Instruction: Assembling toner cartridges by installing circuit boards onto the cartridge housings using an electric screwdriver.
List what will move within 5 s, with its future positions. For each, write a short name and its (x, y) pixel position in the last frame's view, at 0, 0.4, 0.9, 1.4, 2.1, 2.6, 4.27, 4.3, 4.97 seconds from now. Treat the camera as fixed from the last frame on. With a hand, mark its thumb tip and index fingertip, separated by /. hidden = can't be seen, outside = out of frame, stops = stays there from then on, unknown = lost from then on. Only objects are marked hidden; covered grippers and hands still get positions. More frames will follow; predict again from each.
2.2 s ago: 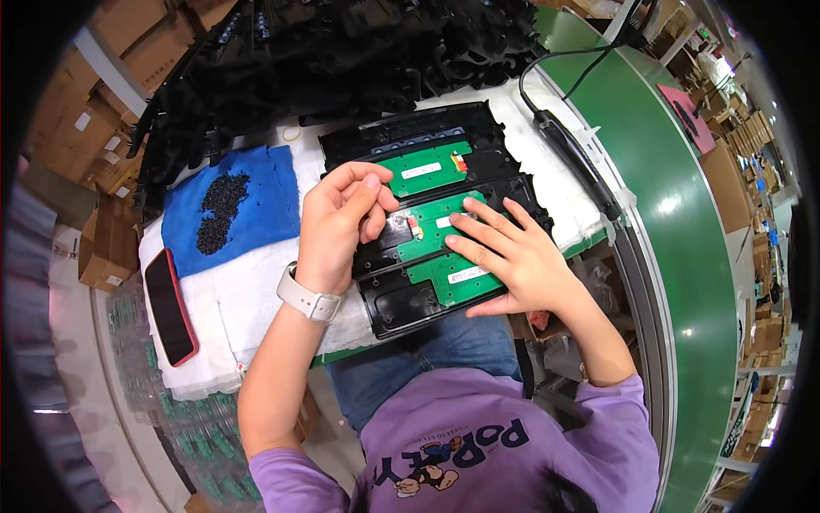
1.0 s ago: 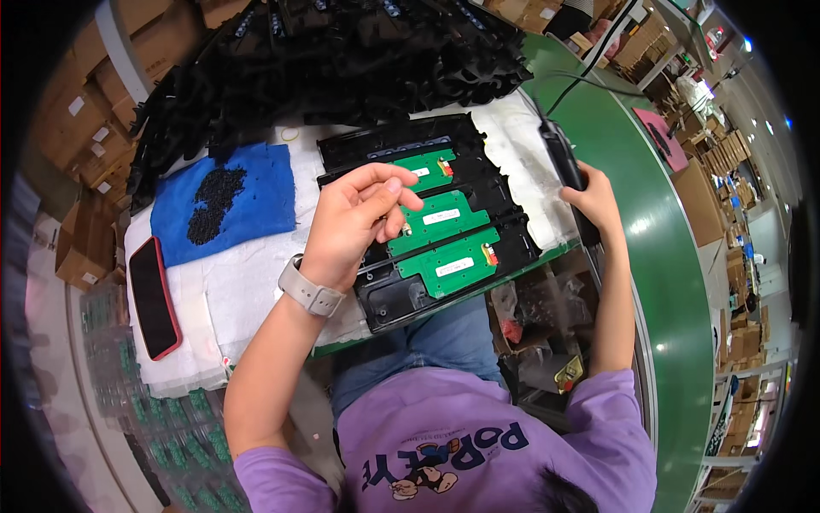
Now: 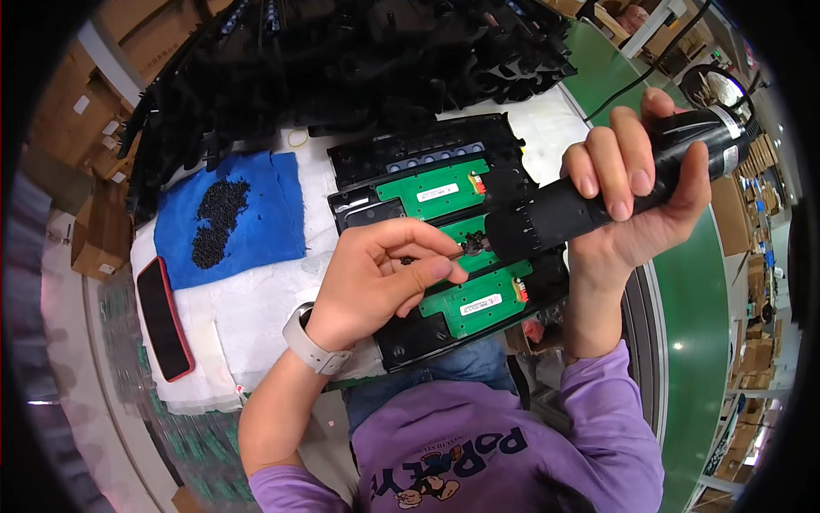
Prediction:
black electric screwdriver: (615, 182) (617, 197) (564, 226) (511, 239) (615, 206) (609, 208) (621, 206) (619, 205) (640, 211)
left hand: (446, 265)/(451, 251) (449, 263)/(450, 253) (379, 195)/(399, 203) (391, 200)/(399, 193) (408, 206)/(414, 210) (431, 242)/(433, 237) (410, 212)/(429, 231) (414, 214)/(432, 233) (406, 211)/(424, 241)
right hand: (708, 159)/(661, 95) (679, 153)/(644, 116) (533, 236)/(504, 165) (406, 296)/(429, 236) (719, 207)/(676, 131) (716, 204)/(672, 148) (572, 233)/(558, 199) (563, 232)/(553, 201) (709, 223)/(666, 157)

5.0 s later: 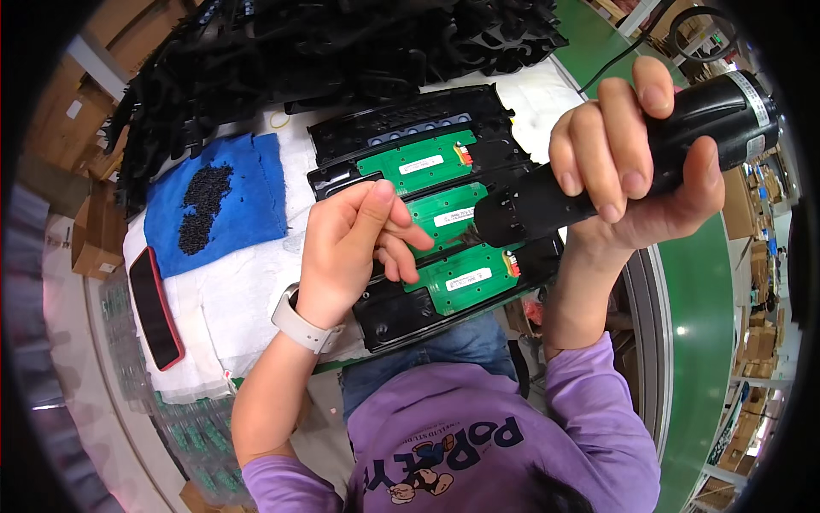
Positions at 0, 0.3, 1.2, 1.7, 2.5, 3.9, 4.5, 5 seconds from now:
black electric screwdriver: (630, 159) (613, 161) (590, 185) (608, 209) (585, 251) (605, 183) (661, 181) (648, 165)
left hand: (382, 182)/(403, 214) (407, 181)/(424, 184) (416, 227)/(418, 229) (376, 187)/(399, 195) (369, 185)/(395, 180) (417, 239)/(422, 247) (332, 181)/(348, 168) (363, 187)/(374, 169)
right hand: (714, 176)/(656, 98) (733, 183)/(672, 91) (718, 196)/(666, 113) (656, 227)/(593, 163) (482, 304)/(499, 235) (711, 183)/(656, 108) (665, 185)/(639, 137) (616, 155)/(600, 133)

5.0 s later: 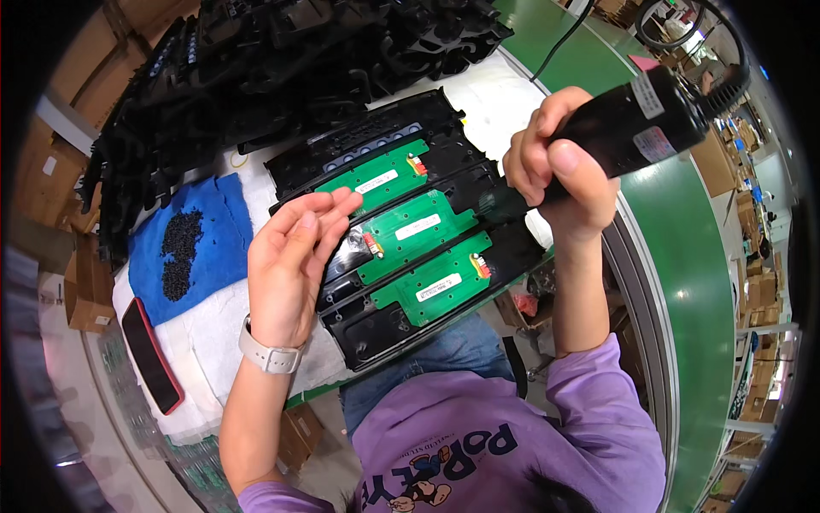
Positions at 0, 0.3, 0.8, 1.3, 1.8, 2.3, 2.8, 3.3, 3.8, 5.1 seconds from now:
black electric screwdriver: (598, 144) (586, 144) (611, 156) (563, 157) (556, 161) (555, 155) (549, 157) (565, 163) (584, 166) (560, 187)
left hand: (320, 215)/(330, 195) (326, 220)/(336, 201) (326, 217)/(349, 222) (351, 236)/(352, 221) (375, 261)/(377, 245) (376, 252)/(392, 243) (390, 271)/(398, 273) (394, 283)/(395, 281) (388, 255)/(390, 270) (394, 274)/(395, 269)
right hand: (560, 140)/(544, 119) (525, 162)/(527, 145) (671, 165)/(603, 97) (669, 129)/(598, 66) (645, 136)/(571, 78) (621, 92)/(579, 64) (612, 91)/(567, 69) (633, 103)/(595, 75) (551, 184)/(526, 154) (651, 144)/(581, 97)

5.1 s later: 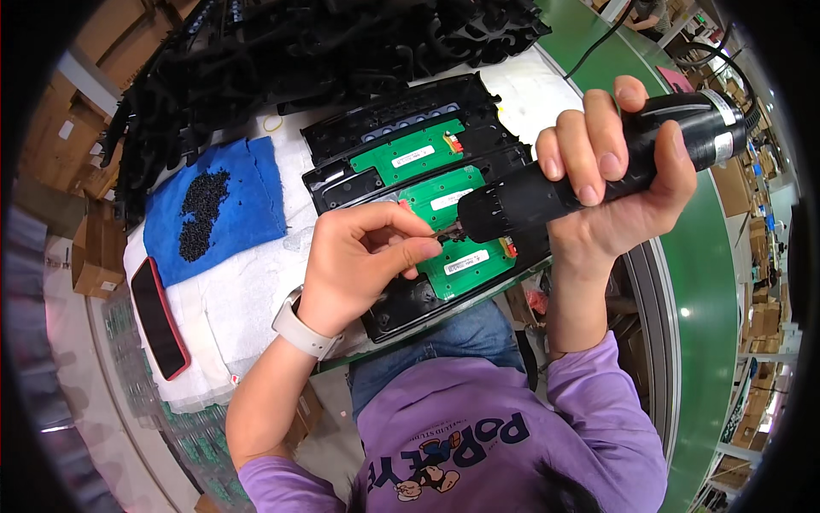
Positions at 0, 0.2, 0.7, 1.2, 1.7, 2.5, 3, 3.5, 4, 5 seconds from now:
black electric screwdriver: (606, 167) (605, 169) (638, 147) (621, 126) (643, 163) (609, 185) (644, 189) (644, 213) (652, 250) (650, 231)
left hand: (430, 243)/(431, 240) (429, 243)/(426, 234) (374, 188)/(395, 179) (413, 216)/(409, 204) (420, 221)/(417, 228) (434, 258)/(424, 241) (450, 278)/(448, 248) (444, 275)/(442, 257) (413, 235)/(410, 228) (277, 159)/(285, 164)
right hand: (685, 138)/(630, 88) (685, 138)/(633, 88) (641, 127)/(609, 105) (587, 128)/(575, 126) (715, 154)/(675, 96) (702, 164)/(647, 107) (660, 199)/(613, 155) (608, 245)/(591, 194) (662, 286)/(648, 206) (713, 269)/(679, 185)

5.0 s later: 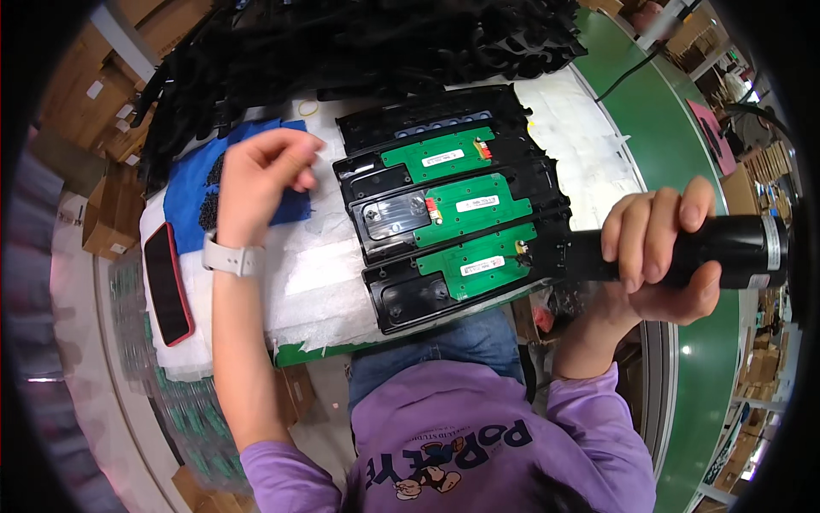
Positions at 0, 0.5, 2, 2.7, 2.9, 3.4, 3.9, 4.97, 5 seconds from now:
black electric screwdriver: (664, 254) (640, 208) (637, 259) (641, 238) (653, 226) (633, 220) (622, 221) (606, 288) (608, 274)
left hand: (312, 142)/(319, 149) (437, 217)/(439, 213) (457, 253)/(463, 244) (456, 247)/(463, 236) (456, 248)/(464, 236) (456, 263)/(460, 248) (451, 258)/(457, 246) (434, 204)/(448, 209) (434, 203)/(447, 206)
right hand: (719, 297)/(695, 213) (748, 232)/(719, 155) (627, 281)/(609, 210) (646, 264)/(606, 194) (735, 232)/(701, 168) (705, 220)/(664, 163) (702, 190)/(669, 142) (575, 365)/(569, 275) (614, 348)/(593, 253)

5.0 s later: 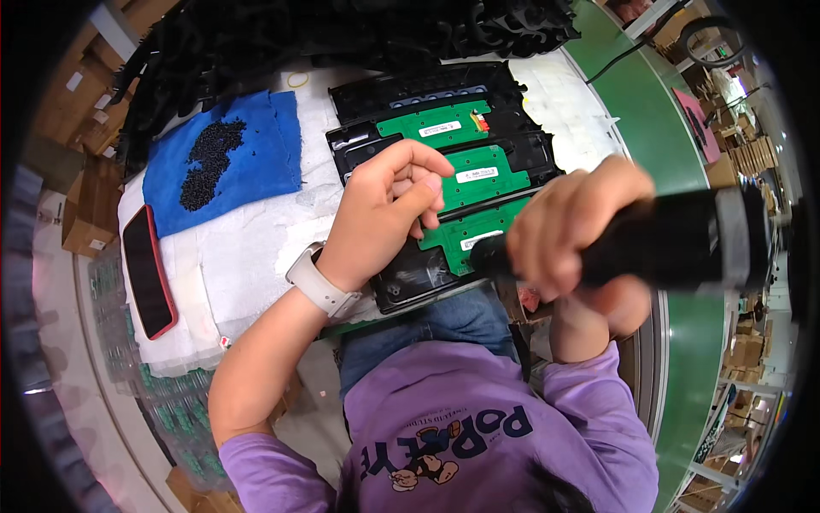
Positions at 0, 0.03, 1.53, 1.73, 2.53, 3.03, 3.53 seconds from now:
black electric screwdriver: (634, 244) (634, 230) (611, 165) (595, 163) (542, 128) (700, 158) (614, 150)
left hand: (436, 172)/(449, 178) (436, 171)/(448, 175) (428, 186)/(427, 157) (429, 202)/(426, 181) (423, 198)/(427, 166) (448, 219)/(435, 179) (464, 271)/(471, 226)
right hand: (610, 322)/(597, 232) (645, 302)/(617, 211) (607, 189)/(544, 102) (530, 204)/(504, 113) (414, 202)/(436, 149) (691, 154)/(674, 109) (604, 158)/(612, 140)

